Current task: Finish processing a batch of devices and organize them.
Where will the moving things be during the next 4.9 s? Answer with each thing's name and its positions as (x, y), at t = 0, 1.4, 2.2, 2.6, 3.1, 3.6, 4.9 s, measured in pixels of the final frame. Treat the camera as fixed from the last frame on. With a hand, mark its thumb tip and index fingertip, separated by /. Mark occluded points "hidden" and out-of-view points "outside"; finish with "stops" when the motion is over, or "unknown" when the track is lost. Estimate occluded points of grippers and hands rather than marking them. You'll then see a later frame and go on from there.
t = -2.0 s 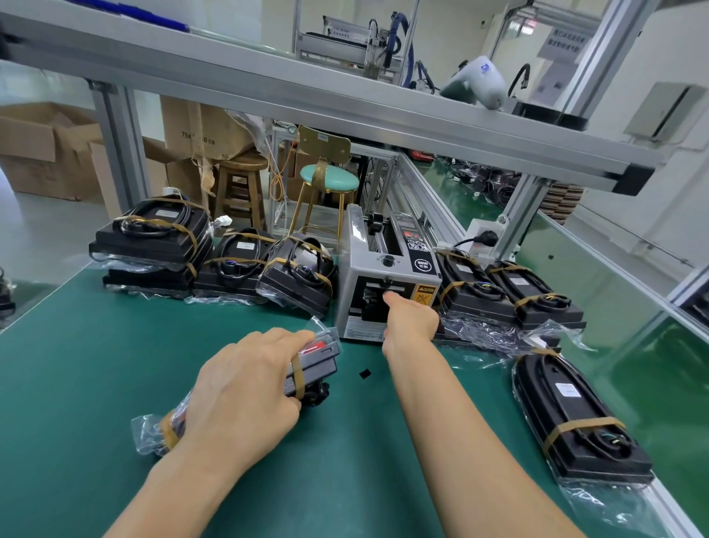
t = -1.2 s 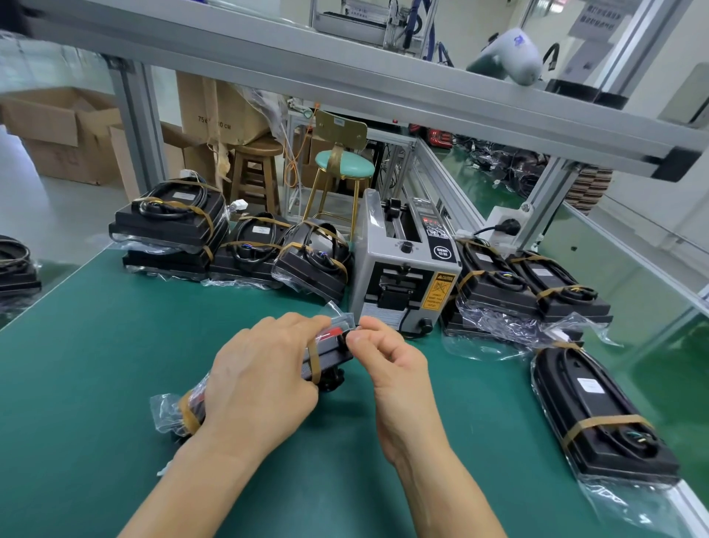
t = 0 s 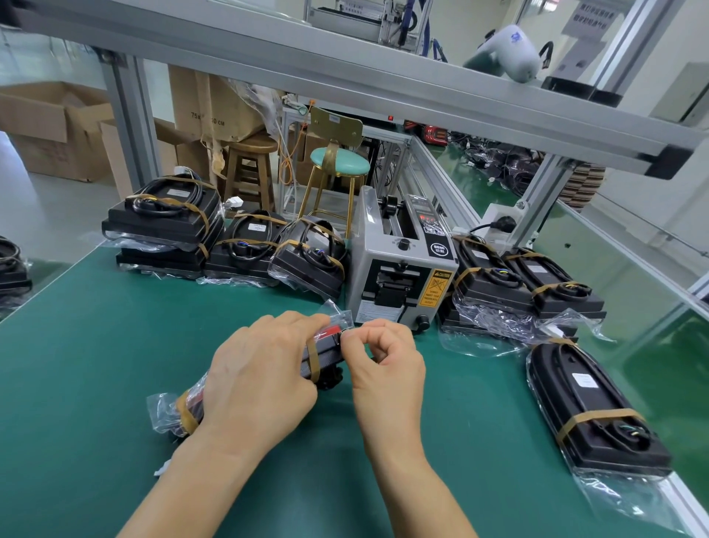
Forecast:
black lamp unit with rubber bands and plastic film: (260, 377) (282, 315) (308, 333) (312, 335) (313, 317) stops
small piece of black tape: hidden hidden hidden (393, 284) (369, 286) hidden hidden
left hand: (301, 375)/(329, 316) (264, 369)/(266, 220) (310, 390)/(320, 316) (310, 389)/(322, 306) (317, 369)/(319, 296) (321, 365)/(317, 293) (318, 366)/(313, 297)
right hand: (345, 335)/(340, 345) (303, 348)/(314, 295) (416, 293)/(404, 300) (400, 278)/(402, 282) (361, 283)/(355, 288) (336, 306)/(331, 312) (335, 309)/(346, 288)

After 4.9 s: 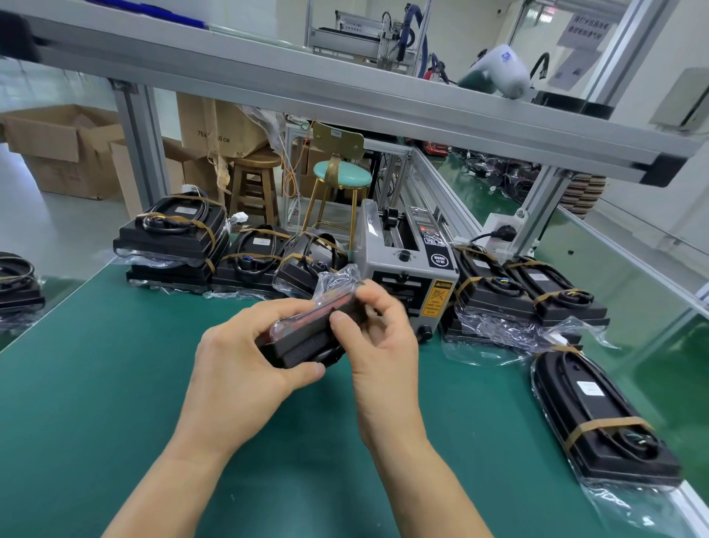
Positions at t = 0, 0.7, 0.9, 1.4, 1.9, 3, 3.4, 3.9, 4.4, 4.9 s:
black lamp unit with rubber bands and plastic film: (312, 331) (305, 334) (304, 336) (298, 326) (298, 329) (292, 318) (284, 315) (280, 311) (291, 341) (253, 360)
left hand: (322, 377)/(316, 310) (314, 380)/(313, 312) (315, 379)/(316, 310) (311, 369)/(309, 304) (313, 370)/(308, 304) (303, 371)/(293, 301) (297, 365)/(287, 293) (298, 361)/(283, 293) (218, 386)/(219, 301) (226, 418)/(234, 334)
right hand: (338, 321)/(348, 301) (334, 313)/(325, 304) (333, 308)/(332, 305) (338, 304)/(340, 320) (329, 309)/(331, 325) (288, 321)/(322, 264) (304, 311)/(320, 262) (264, 326)/(311, 243) (320, 372)/(325, 307) (283, 381)/(272, 330)

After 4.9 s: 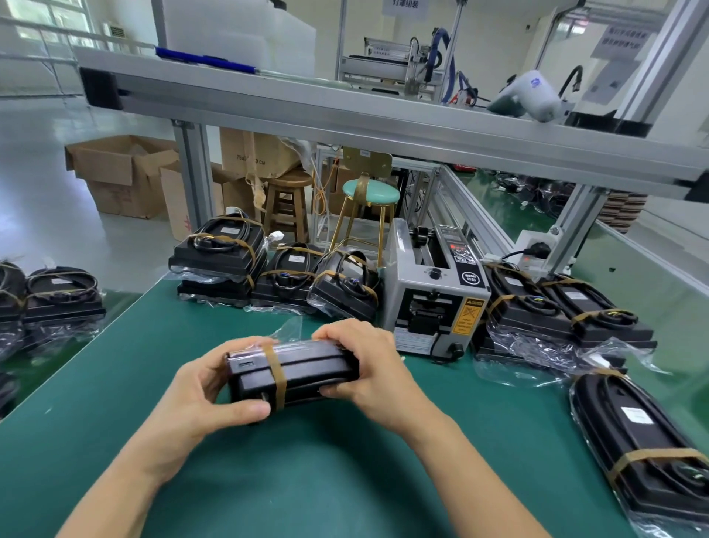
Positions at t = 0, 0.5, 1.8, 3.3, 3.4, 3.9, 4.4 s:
black lamp unit with rubber bands and plastic film: (294, 372) (310, 364) (292, 377) (292, 380) (293, 379) (299, 380) (293, 382)
left hand: (269, 425)/(277, 346) (285, 423)/(280, 355) (310, 420)/(291, 360) (309, 421)/(293, 362) (309, 421)/(293, 364) (312, 422)/(295, 363) (281, 438)/(277, 366)
right hand: (320, 393)/(311, 343) (444, 322)/(435, 324) (290, 379)/(288, 391) (287, 382)/(286, 402) (287, 382)/(291, 406) (287, 378)/(312, 336) (282, 391)/(301, 329)

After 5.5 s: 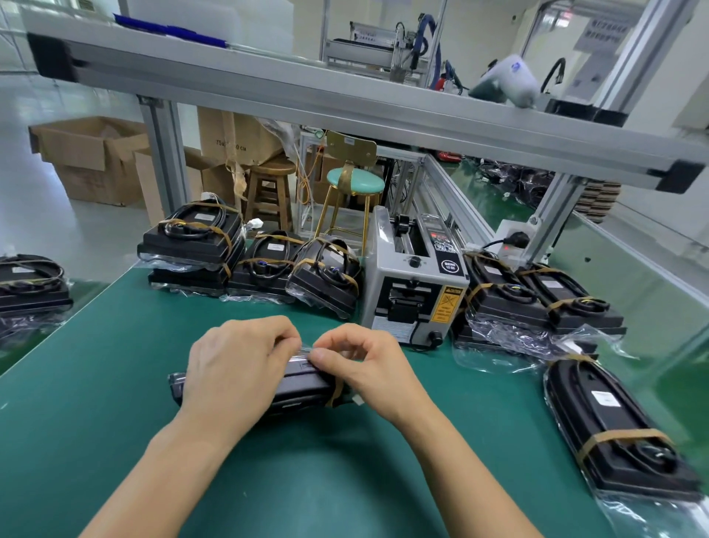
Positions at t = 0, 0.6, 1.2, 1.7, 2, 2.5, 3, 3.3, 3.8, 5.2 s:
black lamp unit with rubber bands and plastic film: (271, 385) (284, 383) (277, 367) (271, 374) (268, 376) (268, 376) (268, 376) (269, 378) (312, 374) (317, 378)
small piece of black tape: hidden hidden (402, 302) (313, 347) (312, 349) (310, 350) hidden hidden hidden hidden
left hand: (296, 330)/(296, 334) (291, 437)/(300, 366) (312, 368)/(307, 302) (305, 369)/(298, 307) (304, 367)/(300, 305) (303, 368)/(300, 309) (303, 372)/(301, 310) (301, 381)/(305, 321) (295, 424)/(312, 320) (271, 443)/(302, 336)
right hand: (309, 355)/(314, 355) (398, 318)/(389, 318) (409, 293)/(413, 298) (315, 345)/(306, 356) (315, 348)/(306, 357) (312, 347)/(307, 364) (319, 339)/(342, 323) (298, 367)/(340, 306) (375, 400)/(371, 329) (357, 362)/(347, 292)

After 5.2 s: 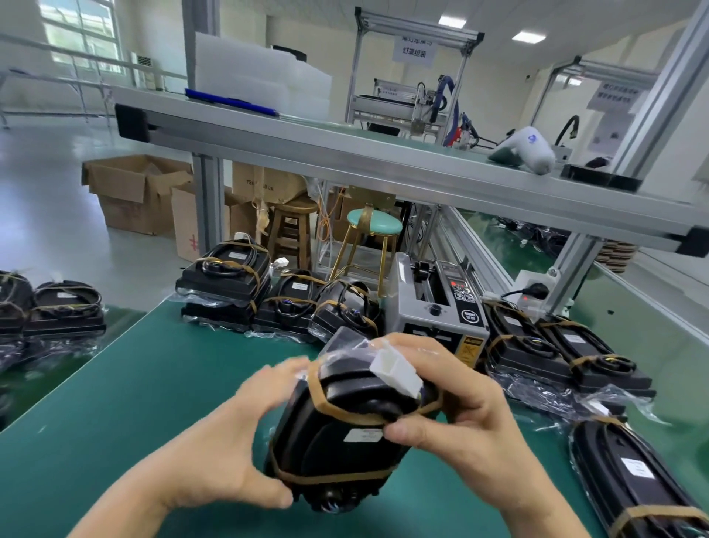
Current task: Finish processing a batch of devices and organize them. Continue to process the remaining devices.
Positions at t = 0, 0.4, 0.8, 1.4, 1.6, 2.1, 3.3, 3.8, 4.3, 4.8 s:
black lamp unit with rubber bands and plastic film: (346, 427) (325, 334) (309, 275) (308, 277) (303, 281) stops
black lamp unit with rubber bands and plastic film: (642, 488) (642, 488) (642, 488) (642, 488) (642, 488) (657, 494) (419, 381) (362, 401) (360, 388) (347, 378)
left hand: (292, 489)/(328, 381) (279, 383)/(284, 344) (274, 301)/(280, 305) (276, 272)/(275, 281) (271, 273)/(271, 282) (273, 318)/(275, 320) (351, 404)/(357, 335) (345, 421)/(351, 354) (346, 398)/(350, 347) (340, 385)/(340, 344)
right hand: (385, 414)/(377, 344) (350, 293)/(366, 260) (319, 291)/(345, 260) (375, 395)/(385, 345) (395, 400)/(397, 352) (571, 436)/(631, 411) (421, 375)/(423, 324) (371, 398)/(366, 351) (377, 351)/(392, 384) (380, 356)/(395, 380)

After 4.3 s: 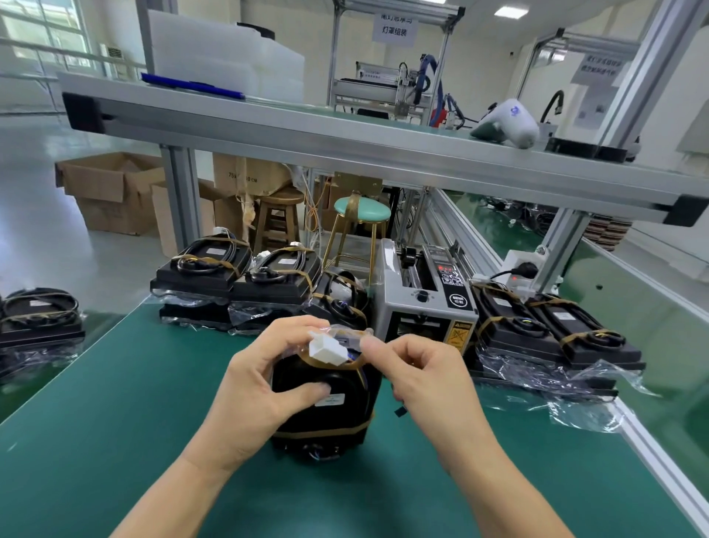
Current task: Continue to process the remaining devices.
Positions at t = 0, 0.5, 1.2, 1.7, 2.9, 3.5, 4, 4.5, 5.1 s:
black lamp unit with rubber bands and plastic film: (323, 394) (317, 385) (319, 377) (317, 373) (293, 365) (295, 373) (307, 369) (295, 375) (296, 384)
left hand: (330, 395)/(332, 342) (323, 381)/(321, 339) (320, 374)/(310, 339) (360, 307)/(344, 318) (266, 322)/(287, 319) (277, 379)/(302, 324) (286, 359)/(237, 294) (260, 359)/(254, 344) (302, 306)/(303, 305)
right hand: (360, 344)/(378, 377) (365, 348)/(380, 373) (363, 336)/(363, 344) (361, 327)/(348, 331) (355, 334)/(359, 346) (354, 334)/(358, 350) (359, 331)/(357, 341) (349, 334)/(352, 342) (331, 347)/(326, 338)

